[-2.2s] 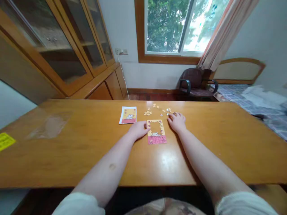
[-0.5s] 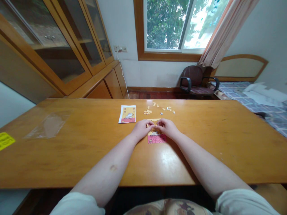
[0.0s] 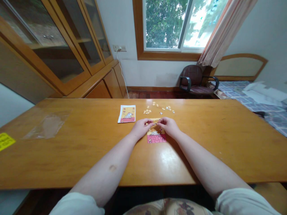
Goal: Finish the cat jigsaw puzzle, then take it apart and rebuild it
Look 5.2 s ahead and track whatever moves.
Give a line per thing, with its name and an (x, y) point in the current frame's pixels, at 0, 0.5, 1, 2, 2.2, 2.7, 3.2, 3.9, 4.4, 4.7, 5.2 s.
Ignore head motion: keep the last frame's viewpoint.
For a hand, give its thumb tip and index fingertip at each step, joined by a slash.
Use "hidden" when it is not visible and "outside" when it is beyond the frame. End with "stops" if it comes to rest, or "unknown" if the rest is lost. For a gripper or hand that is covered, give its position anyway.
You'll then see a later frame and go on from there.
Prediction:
small white and yellow puzzle piece: (156, 122) (159, 120) (165, 118) (169, 119) stops
small white patterned puzzle piece: (173, 111) (173, 111) (173, 111) (174, 111) (175, 110) (179, 120) (177, 123) (169, 130) (162, 134) (160, 131) (159, 133)
left hand: (154, 124)/(153, 123) (152, 125)/(153, 125) (152, 125)/(153, 124) (150, 122)/(151, 121) (150, 122)/(151, 121) (150, 122)/(151, 121) (150, 123)/(152, 121) (151, 124)/(152, 122) (154, 131)/(156, 130) (155, 133)/(156, 133) (154, 134)/(156, 133)
right hand: (157, 124)/(158, 124) (160, 122)/(161, 121) (165, 118)/(165, 118) (173, 113)/(173, 111) (176, 112)/(174, 110) (181, 121)/(179, 121) (177, 125)/(176, 124) (170, 129)/(170, 128) (164, 135)/(164, 130) (161, 131)/(162, 127) (162, 134)/(162, 131)

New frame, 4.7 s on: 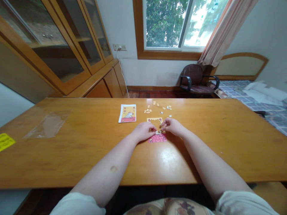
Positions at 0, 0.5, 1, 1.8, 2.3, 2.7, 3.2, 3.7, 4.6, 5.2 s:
right hand: (162, 130)/(163, 127) (163, 134)/(163, 131) (163, 133)/(161, 133) (162, 134)/(161, 133) (163, 132)/(161, 132) (168, 135)/(165, 134) (165, 140)/(162, 138) (167, 137)/(163, 136) (167, 134)/(163, 133) (166, 133)/(163, 133)

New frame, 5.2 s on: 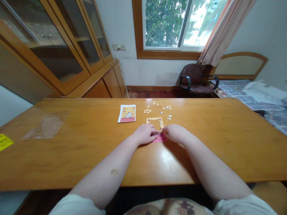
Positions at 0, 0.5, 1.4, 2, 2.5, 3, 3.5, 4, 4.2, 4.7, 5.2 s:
small white and yellow puzzle piece: (170, 108) (170, 108) (170, 108) (170, 108) (169, 110) (172, 115) (171, 116) (171, 122) (166, 128) (160, 130) (160, 132)
left hand: (157, 136)/(160, 134) (157, 136)/(160, 135) (152, 125)/(154, 124) (152, 125)/(153, 124) (152, 125)/(154, 124) (151, 124)/(153, 124) (151, 124)/(153, 124) (151, 124)/(153, 124) (151, 124)/(153, 124) (151, 124)/(153, 124) (157, 136)/(157, 131)
right hand: (166, 133)/(163, 134) (166, 134)/(161, 135) (161, 121)/(161, 114) (173, 110)/(172, 108) (171, 112)/(167, 110) (176, 118)/(173, 116) (172, 119)/(171, 117) (173, 123)/(172, 122) (166, 129)/(166, 128) (162, 133)/(161, 131) (164, 148)/(163, 135)

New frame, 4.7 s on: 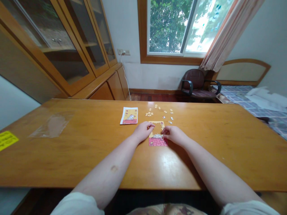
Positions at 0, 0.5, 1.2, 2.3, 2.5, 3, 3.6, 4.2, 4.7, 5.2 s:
left hand: (153, 127)/(155, 127) (159, 140)/(159, 134) (159, 142)/(159, 135) (159, 142)/(161, 134) (159, 141)/(161, 135) (159, 141)/(161, 136) (162, 142)/(161, 136) (151, 129)/(151, 125) stops
right hand: (164, 137)/(162, 135) (165, 151)/(164, 139) (161, 150)/(162, 137) (160, 147)/(161, 134) (160, 147)/(162, 134) (159, 146)/(162, 135) (159, 141)/(163, 139) (173, 124)/(171, 124) (165, 123)/(167, 115) (169, 123)/(165, 120)

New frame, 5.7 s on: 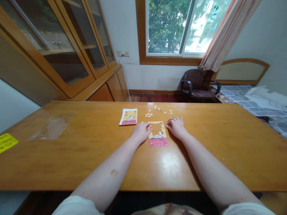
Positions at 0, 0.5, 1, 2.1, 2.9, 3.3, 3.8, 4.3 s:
small white puzzle piece with dark marks: (167, 125) (158, 132) stops
left hand: (150, 128)/(150, 125) (151, 128)/(150, 126) (150, 128)/(150, 126) (155, 133)/(156, 132) stops
right hand: (167, 126)/(167, 125) (160, 135)/(158, 132) (159, 134)/(159, 133) (157, 143)/(158, 137) (160, 139)/(164, 139) (160, 139)/(164, 139) (160, 139)/(164, 138) (171, 128)/(172, 129)

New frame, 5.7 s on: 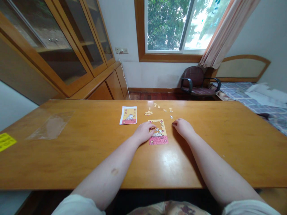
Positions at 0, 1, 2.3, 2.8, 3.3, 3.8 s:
small white and yellow puzzle piece: (173, 124) (170, 126) (161, 134) (160, 131) stops
right hand: (174, 125)/(173, 126) (172, 127)/(173, 127) (160, 145)/(162, 136) (159, 142)/(160, 132) (159, 141)/(161, 132) (160, 139)/(161, 131)

